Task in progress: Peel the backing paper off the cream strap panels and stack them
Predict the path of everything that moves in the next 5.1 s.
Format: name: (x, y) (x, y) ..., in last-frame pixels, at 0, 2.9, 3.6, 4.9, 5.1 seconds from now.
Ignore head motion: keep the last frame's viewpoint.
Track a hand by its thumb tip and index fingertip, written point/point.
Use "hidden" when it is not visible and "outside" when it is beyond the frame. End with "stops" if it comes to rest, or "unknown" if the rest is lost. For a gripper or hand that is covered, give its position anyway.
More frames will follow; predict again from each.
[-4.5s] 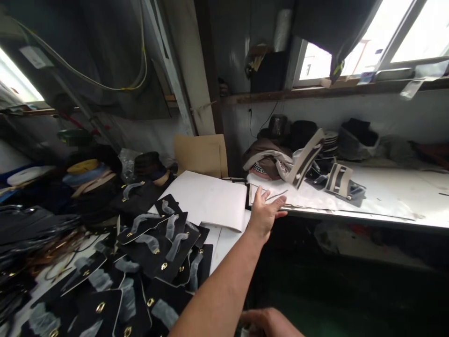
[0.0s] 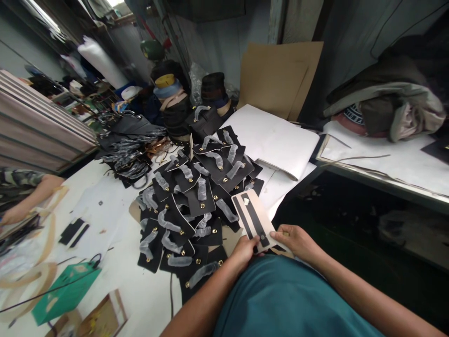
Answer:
white tape strip: (274, 238) (388, 260) (294, 271) (259, 228) (261, 227)
cream and black strap panel: (254, 220) outside stops
cream and black strap panel: (202, 272) hidden (199, 289) (253, 246) (268, 245)
left hand: (261, 235)/(264, 236) (446, 186)/(429, 181) (233, 278)/(224, 258) (239, 230)/(249, 223) (267, 236)/(267, 219)
right hand: (270, 233)/(283, 242) (398, 264)/(376, 269) (297, 274)/(308, 285) (261, 230)/(269, 238) (262, 225)/(272, 235)

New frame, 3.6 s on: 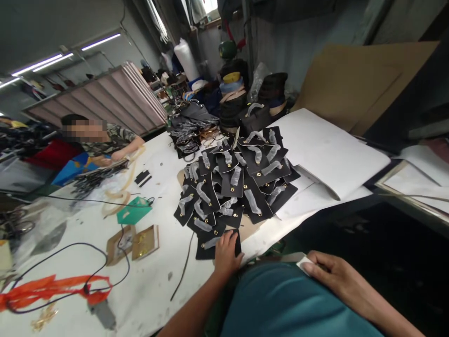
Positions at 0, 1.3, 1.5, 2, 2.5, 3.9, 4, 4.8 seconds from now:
white tape strip: (302, 262) (280, 211) (283, 211) (296, 215) (297, 227) (323, 259) (326, 259) (323, 248)
cream and black strap panel: (215, 243) (277, 212) (296, 204) (290, 214) (280, 226) hidden hidden hidden
left hand: (241, 253)/(237, 235) (262, 207)/(272, 208) (287, 216)/(290, 207) (294, 208)/(294, 208) (276, 215)/(275, 207) (314, 247)/(304, 250) (309, 238)/(304, 247) (223, 241)/(224, 228)
right hand: (305, 263)/(312, 280) (282, 211)/(287, 224) (285, 208)/(291, 223) (290, 215)/(297, 227) (295, 227)/(290, 229) (325, 249)/(321, 260) (332, 249)/(328, 262) (325, 244)/(327, 258)

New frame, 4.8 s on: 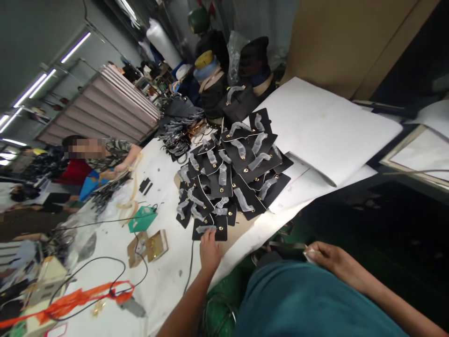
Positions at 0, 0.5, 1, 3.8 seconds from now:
white tape strip: (307, 253) (288, 258) (293, 252) (254, 254)
cream and black strap panel: (209, 227) (209, 228) (223, 225) hidden
left hand: (217, 245)/(217, 231) (211, 240)/(215, 225) (220, 230)/(226, 218) unknown
right hand: (308, 250)/(313, 261) (291, 258)/(293, 264) (289, 245)/(295, 253) (252, 249)/(255, 258)

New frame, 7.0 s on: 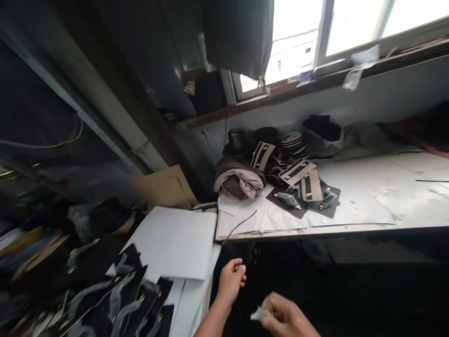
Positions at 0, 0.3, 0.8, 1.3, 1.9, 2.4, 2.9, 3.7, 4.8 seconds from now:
white tape strip: (260, 315) (232, 302) outside outside outside outside outside outside outside
left hand: (247, 262)/(243, 259) outside outside outside outside outside outside outside outside
right hand: (260, 309)/(268, 316) (226, 300)/(230, 300) outside outside outside outside outside outside outside

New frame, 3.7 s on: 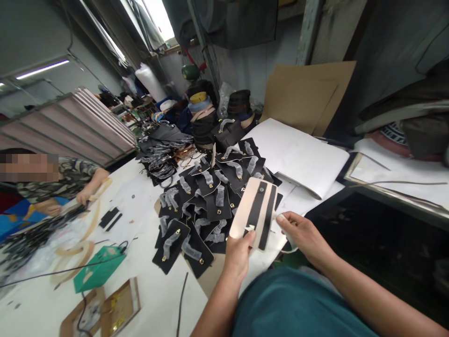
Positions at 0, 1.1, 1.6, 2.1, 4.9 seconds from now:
white tape strip: (285, 234) (295, 225) (278, 228) (285, 215) hidden
cream and black strap panel: (254, 213) (258, 225) (267, 245) (280, 249) hidden
left hand: (254, 230)/(247, 215) (255, 204)/(256, 199) (266, 217)/(269, 214) (280, 215)/(277, 217) (185, 259)/(174, 237)
right hand: (275, 218)/(277, 228) (290, 224)/(288, 232) (276, 222)/(283, 230) (281, 220)/(286, 229) unknown

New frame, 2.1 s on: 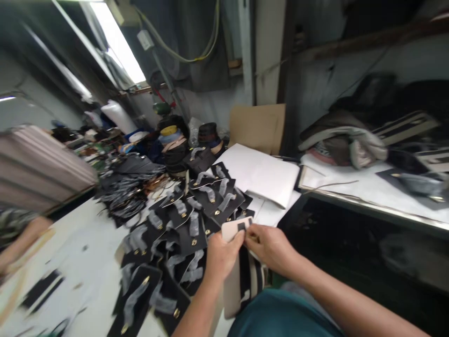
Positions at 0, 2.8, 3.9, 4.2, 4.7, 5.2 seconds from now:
white tape strip: (248, 232) hidden hidden (222, 242) (214, 241) (214, 239)
cream and black strap panel: hidden outside (199, 309) (204, 286) (206, 267) (211, 281)
left hand: (244, 233)/(243, 235) (157, 319)/(141, 291) (218, 301)/(222, 269) (201, 255)/(209, 241) (209, 250)/(210, 237) (211, 239)/(213, 237)

